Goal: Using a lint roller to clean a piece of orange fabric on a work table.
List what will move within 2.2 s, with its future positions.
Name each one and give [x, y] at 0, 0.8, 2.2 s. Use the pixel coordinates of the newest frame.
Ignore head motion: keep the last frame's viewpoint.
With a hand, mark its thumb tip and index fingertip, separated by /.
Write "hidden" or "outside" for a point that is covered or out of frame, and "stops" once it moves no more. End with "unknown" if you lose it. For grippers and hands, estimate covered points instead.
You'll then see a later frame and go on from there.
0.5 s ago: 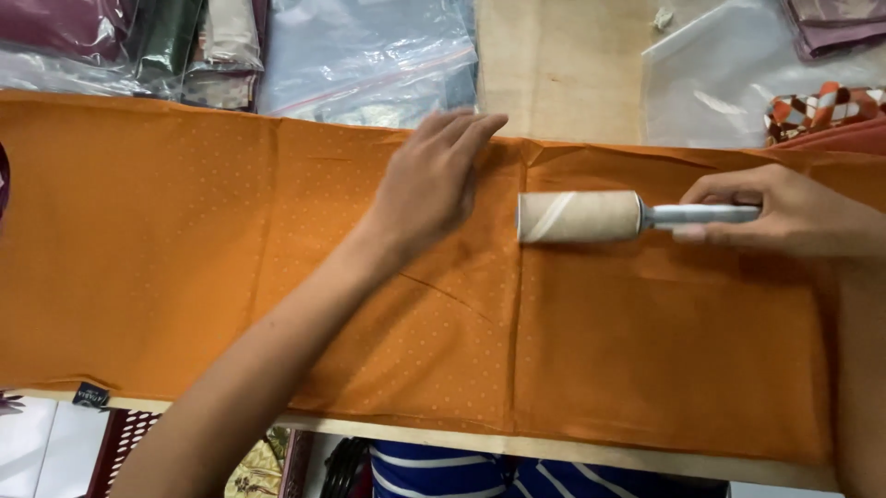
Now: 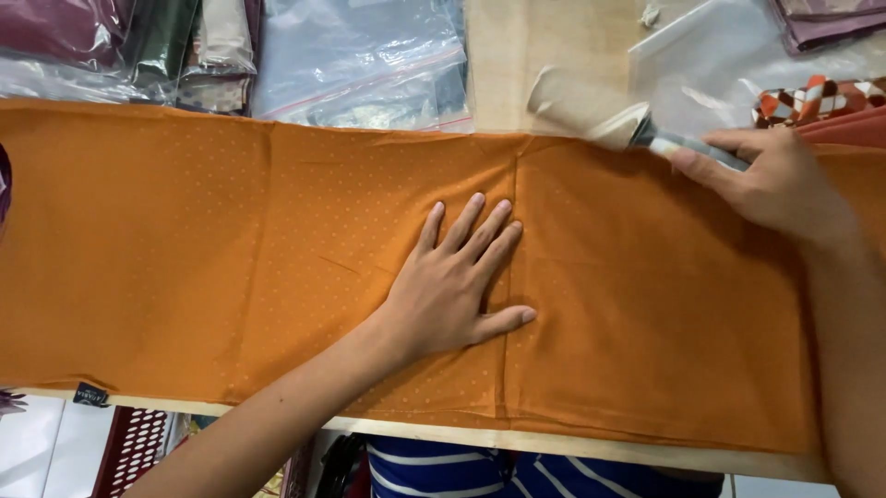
lint roller: [631, 127] [615, 119] [585, 287]
left hand: [533, 314]/[516, 224] [535, 329]/[516, 225] [492, 150]/[516, 131]
right hand: [679, 161]/[679, 158] [649, 155]/[665, 152] [643, 329]/[652, 327]

